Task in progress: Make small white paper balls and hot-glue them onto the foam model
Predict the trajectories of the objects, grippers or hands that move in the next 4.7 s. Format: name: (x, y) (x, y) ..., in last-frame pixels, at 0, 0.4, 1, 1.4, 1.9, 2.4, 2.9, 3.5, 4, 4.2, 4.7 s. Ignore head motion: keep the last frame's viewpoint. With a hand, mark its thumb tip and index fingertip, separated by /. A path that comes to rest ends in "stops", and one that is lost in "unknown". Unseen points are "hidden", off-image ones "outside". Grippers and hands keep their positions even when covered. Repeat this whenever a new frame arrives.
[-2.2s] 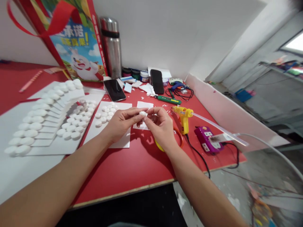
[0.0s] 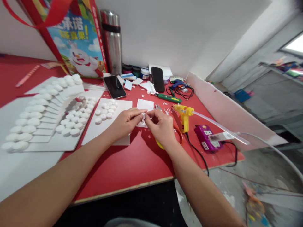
small white paper ball: (143, 116) (144, 117) (140, 115) (141, 114) (136, 108) (135, 107) stops
yellow hot glue gun: (185, 113) (185, 113) (185, 113) (185, 113) (179, 106) (162, 113) (160, 114) (160, 114) (161, 114) (161, 114) (172, 113)
left hand: (145, 115)/(149, 114) (146, 116)/(149, 114) (142, 113)/(139, 113) (143, 112)/(139, 113) (139, 106)/(134, 106) (138, 106)/(134, 106) (138, 106)/(134, 106) (136, 105)/(133, 105) (139, 106)/(134, 105) (139, 106)/(134, 106) (136, 105)/(134, 105)
right hand: (146, 116)/(146, 119) (146, 117)/(147, 120) (177, 126)/(180, 131) (177, 121)/(183, 125) (168, 114)/(168, 116) (154, 120)/(158, 129) (153, 121)/(158, 130) (154, 122)/(159, 131) (154, 121)/(159, 131) (154, 121)/(159, 131) (163, 118)/(165, 126)

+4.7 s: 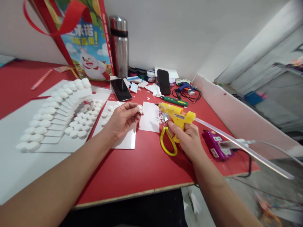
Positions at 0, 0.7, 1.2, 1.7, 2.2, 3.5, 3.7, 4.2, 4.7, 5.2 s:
small white paper ball: (141, 109) (147, 115) (145, 115) (145, 113) (145, 116) (144, 114) (143, 111) (147, 114) stops
yellow hot glue gun: (178, 117) (193, 119) stops
left hand: (141, 109)/(139, 108) (148, 116)/(147, 114) (146, 114)/(144, 113) (145, 112)/(147, 103) (146, 114)/(149, 106) (146, 115)/(150, 107) (145, 112)/(147, 102) (149, 114)/(148, 109) (150, 114)/(147, 112) (149, 117)/(148, 113)
right hand: (169, 122)/(172, 131) (185, 124)/(193, 129) (186, 139)/(186, 131) (150, 120)/(140, 108) (151, 122)/(141, 109) (150, 124)/(143, 108) (150, 124)/(144, 105) (154, 120)/(149, 111) (159, 118)/(158, 117) (171, 137)/(176, 131)

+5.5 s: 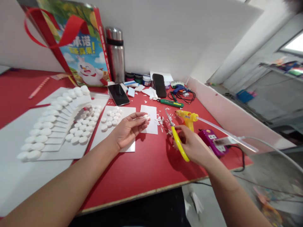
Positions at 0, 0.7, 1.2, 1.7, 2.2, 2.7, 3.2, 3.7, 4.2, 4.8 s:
small white paper ball: (147, 117) (150, 121) (148, 120) (151, 123) (152, 121) (152, 120) (152, 120) (153, 123) (152, 123) (154, 123)
scissors with yellow and red handles: (174, 130) (163, 136) (161, 136) (162, 137) (179, 133) (173, 136) (172, 138) (170, 138) (169, 138) (180, 136)
left hand: (145, 119)/(144, 115) (151, 123)/(148, 120) (152, 123)/(147, 121) (153, 124)/(148, 121) (151, 123)/(149, 118) (152, 123)/(151, 117) (152, 123)/(150, 119) (153, 127)/(152, 121) stops
right hand: (172, 138)/(173, 131) (151, 157)/(162, 131) (151, 150)/(160, 132) (156, 143)/(161, 136) (170, 138)/(176, 129) (162, 147)/(170, 129) (162, 150)/(170, 130) (159, 151)/(168, 129) (160, 148)/(168, 131) (170, 143)/(177, 132)

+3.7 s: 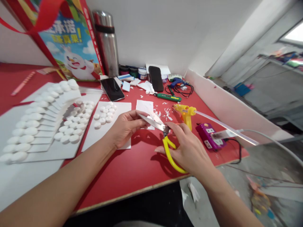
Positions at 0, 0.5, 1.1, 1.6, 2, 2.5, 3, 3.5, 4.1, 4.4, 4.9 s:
scissors with yellow and red handles: (167, 133) (166, 133) (177, 131) (165, 135) (163, 135) (163, 135) (172, 131) (166, 132) (163, 133) (162, 134) (162, 136)
left hand: (149, 122)/(148, 116) (148, 122)/(148, 117) (149, 121)/(148, 115) (150, 120)/(146, 113) (149, 122)/(143, 111) (150, 122)/(143, 112) (149, 118)/(147, 109) (148, 119)/(147, 113) (148, 120)/(147, 117) stops
right hand: (156, 147)/(166, 125) (157, 144)/(165, 126) (167, 138)/(174, 127) (155, 146)/(166, 128) (154, 143)/(163, 129) (153, 144)/(162, 129) (161, 137)/(169, 131) (152, 146)/(164, 127) (149, 145)/(162, 128) (149, 144)/(163, 129) (152, 143)/(162, 133)

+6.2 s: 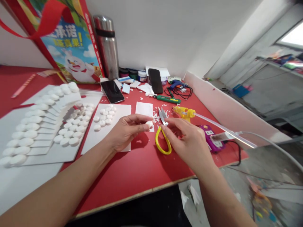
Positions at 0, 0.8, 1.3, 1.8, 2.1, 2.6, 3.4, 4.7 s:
small white paper ball: (150, 124) (154, 129) (147, 121) (144, 117) (146, 119) (148, 122) (150, 123) (132, 104)
scissors with yellow and red handles: (165, 126) (165, 127) (167, 128) (174, 132) (166, 137) (164, 136) (170, 135) (164, 127)
left hand: (151, 126)/(150, 119) (156, 131)/(155, 126) (148, 123)/(146, 119) (144, 119)/(142, 115) (146, 121)/(143, 117) (151, 126)/(148, 120) (151, 125)/(148, 121) (135, 108)/(133, 101)
right hand: (164, 127)/(163, 122) (163, 129)/(161, 130) (168, 135)/(172, 131) (164, 145)/(172, 129) (156, 155)/(166, 132) (154, 153)/(164, 131) (162, 140)/(169, 133) (161, 127)/(165, 136)

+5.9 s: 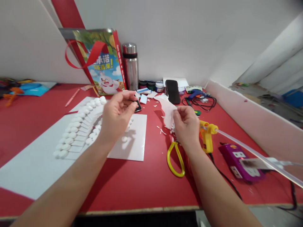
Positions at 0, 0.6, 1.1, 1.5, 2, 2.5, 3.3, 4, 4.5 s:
small white paper sheet: (167, 110) (153, 120) (157, 128) (160, 130) (164, 129) (162, 133) (160, 139) (161, 134) (159, 137)
left hand: (138, 103)/(136, 94) (147, 117)/(143, 111) (150, 122)/(149, 123) (144, 121)/(148, 119) (145, 124)/(152, 121) (150, 122)/(150, 117) (155, 130)/(153, 129) (148, 118)/(152, 128) (154, 123)/(153, 128)
right hand: (177, 110)/(176, 110) (175, 109)/(173, 116) (157, 123)/(162, 124) (163, 122)/(160, 116) (166, 120)/(165, 118) (163, 117)/(159, 119) (154, 126)/(160, 129) (158, 122)/(163, 125) (153, 123)/(160, 126)

